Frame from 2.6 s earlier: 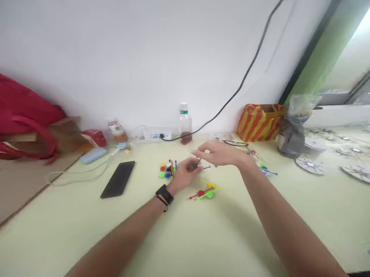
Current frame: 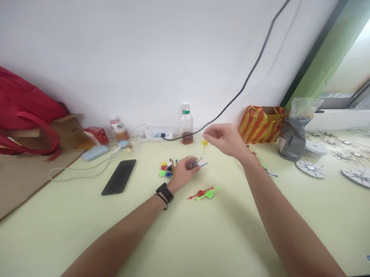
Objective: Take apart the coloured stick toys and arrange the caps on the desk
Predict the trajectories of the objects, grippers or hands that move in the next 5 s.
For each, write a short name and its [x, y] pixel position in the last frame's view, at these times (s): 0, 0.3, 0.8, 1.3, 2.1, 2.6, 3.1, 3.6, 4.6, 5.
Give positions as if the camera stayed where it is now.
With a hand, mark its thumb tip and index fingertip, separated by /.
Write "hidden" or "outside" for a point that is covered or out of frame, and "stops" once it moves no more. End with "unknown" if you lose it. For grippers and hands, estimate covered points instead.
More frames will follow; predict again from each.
yellow stick toy: [205, 143] [204, 140] [206, 141] [204, 145] [208, 158] [204, 163] [201, 160] [202, 160] [204, 160] [201, 165]
red stick toy: [201, 193] [201, 193] [201, 193] [201, 193] [201, 193] [201, 193] [201, 193] [205, 179] [211, 132] [207, 139]
left hand: [202, 167]/[199, 161] [203, 167]/[199, 161] [204, 167]/[202, 162] [206, 171]/[204, 165] [206, 171]/[204, 165] [207, 172]/[204, 166] [204, 167]/[201, 163] [205, 166]/[202, 159] [206, 168]/[204, 161] [199, 155]/[202, 152]
right hand: [206, 136]/[206, 139] [212, 136]/[210, 137] [215, 134]/[207, 136] [211, 138]/[203, 141] [213, 152]/[207, 156] [201, 150]/[211, 158] [215, 189]/[213, 186] [211, 172]/[206, 176] [216, 124]/[212, 125] [211, 131]/[208, 133]

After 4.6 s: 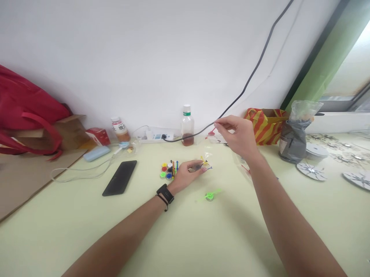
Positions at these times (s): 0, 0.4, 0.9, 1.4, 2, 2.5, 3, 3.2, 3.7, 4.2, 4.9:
yellow stick toy: [205, 162] [202, 166] [202, 166] [198, 164] hidden hidden hidden hidden hidden hidden hidden
red stick toy: [212, 134] [208, 141] [204, 146] [195, 153] [189, 159] [192, 162] [194, 163] [194, 163] [193, 162] [193, 162] [191, 165]
green stick toy: [210, 197] [210, 197] [210, 197] [210, 197] [210, 197] [210, 197] [210, 197] [210, 197] [197, 191] [199, 139] [196, 144]
clear zip bag of toys: [198, 167] [197, 169] [197, 169] [193, 162] [191, 162] [191, 160] [192, 159] [189, 160] [187, 160] [192, 158] [190, 161]
left hand: [206, 170]/[205, 163] [200, 157]/[203, 154] [194, 149]/[195, 144] [189, 150]/[194, 146] [189, 147]/[193, 143] [190, 151]/[190, 153] [190, 153]/[190, 156] [189, 152]/[190, 155] [188, 149]/[191, 153] [188, 153]/[189, 154] [189, 153]/[190, 155]
right hand: [217, 126]/[213, 127] [212, 133]/[209, 135] [209, 134]/[206, 136] [201, 144]/[198, 148] [198, 151]/[191, 152] [198, 150]/[201, 155] [202, 148]/[199, 149] [199, 187]/[194, 184] [198, 181]/[195, 185] [212, 136]/[210, 136] [207, 140]/[202, 140]

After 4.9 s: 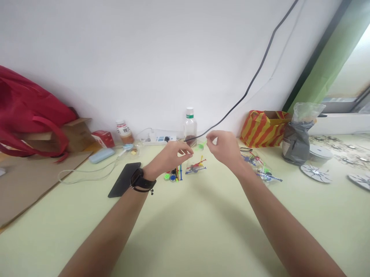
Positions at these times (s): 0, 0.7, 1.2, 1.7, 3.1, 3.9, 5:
green stick toy: [200, 146] [197, 144] [191, 156] [196, 162] [197, 165] [193, 162] hidden
clear zip bag of toys: [195, 162] [194, 161] [192, 164] [193, 164] [193, 165] [191, 162] [187, 156]
left hand: [193, 155]/[195, 157] [191, 155]/[191, 157] [190, 154]/[192, 158] [190, 154]/[189, 157] [192, 156]/[192, 158] [187, 151]/[188, 154] [188, 142]/[189, 141]
right hand: [210, 142]/[205, 141] [212, 141]/[207, 141] [198, 151]/[192, 154] [196, 153]/[199, 159] [202, 168]/[204, 166] [206, 155]/[202, 158] [201, 154]/[199, 151]

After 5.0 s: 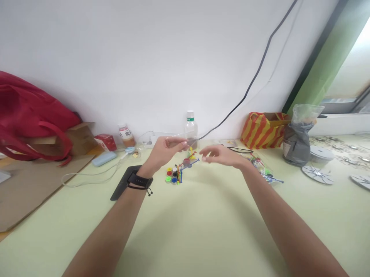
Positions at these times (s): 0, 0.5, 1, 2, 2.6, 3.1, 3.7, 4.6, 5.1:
left hand: [189, 144]/[189, 143] [192, 148]/[192, 146] [196, 149]/[197, 150] [183, 143]/[186, 146] [186, 147]/[185, 146] [185, 145]/[185, 143] [185, 148]/[187, 145] stops
right hand: [202, 156]/[200, 153] [203, 167]/[198, 160] [197, 157]/[197, 159] [205, 143]/[201, 147] [203, 145]/[201, 144] [203, 145]/[201, 142] [204, 146]/[202, 143] [203, 145]/[202, 143] [204, 149]/[203, 144]

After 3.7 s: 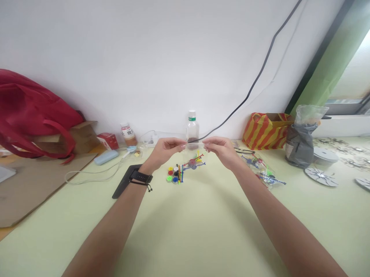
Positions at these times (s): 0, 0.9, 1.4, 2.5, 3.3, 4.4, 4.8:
clear zip bag of toys: [194, 157] [193, 156] [194, 156] [194, 154] [195, 156] [195, 163] [203, 165]
left hand: [187, 148]/[188, 144] [187, 146]/[187, 144] [189, 149]/[188, 143] [189, 144]/[189, 147] [193, 149]/[192, 148] [195, 154]/[194, 158] [192, 154]/[190, 158]
right hand: [205, 146]/[203, 143] [204, 145]/[204, 143] [205, 149]/[204, 144] [204, 143]/[202, 145] [203, 148]/[201, 145] [200, 156]/[201, 157] [207, 157]/[210, 160]

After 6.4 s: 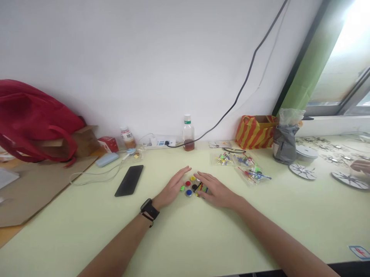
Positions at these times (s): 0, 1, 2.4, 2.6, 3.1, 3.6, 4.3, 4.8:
black cap: [194, 187] [193, 179] [192, 187] [193, 187] stops
green cap: [183, 189] [181, 186] [182, 175] stops
blue cap: [189, 192] [185, 185] [182, 171] stops
red cap: [188, 184] [187, 179] [188, 174] stops
white cap: hidden [200, 180] [199, 171] stops
black stick: hidden [200, 178] [197, 180] [199, 178] [199, 183] [202, 185] [196, 190] [198, 186]
blue stick: [206, 190] [211, 173] [211, 173] [211, 173] [211, 173] [211, 173] [211, 173] hidden
red stick: [200, 189] [207, 172] [207, 172] [207, 172] [207, 172] [207, 172] [207, 172] hidden
yellow stick: [202, 190] [196, 176] stops
left hand: [185, 183]/[193, 170] [190, 184]/[193, 177] [190, 191]/[194, 187] [193, 191]/[193, 187] [198, 193]/[198, 183] [199, 193]/[202, 186] [199, 193]/[197, 190] [197, 191]/[194, 188]
right hand: [199, 193]/[193, 176] [208, 180]/[199, 177] [203, 184]/[202, 187] [203, 180]/[202, 183] [201, 182]/[199, 183] [200, 188]/[197, 188] [199, 187]/[196, 178] [200, 182]/[200, 178]

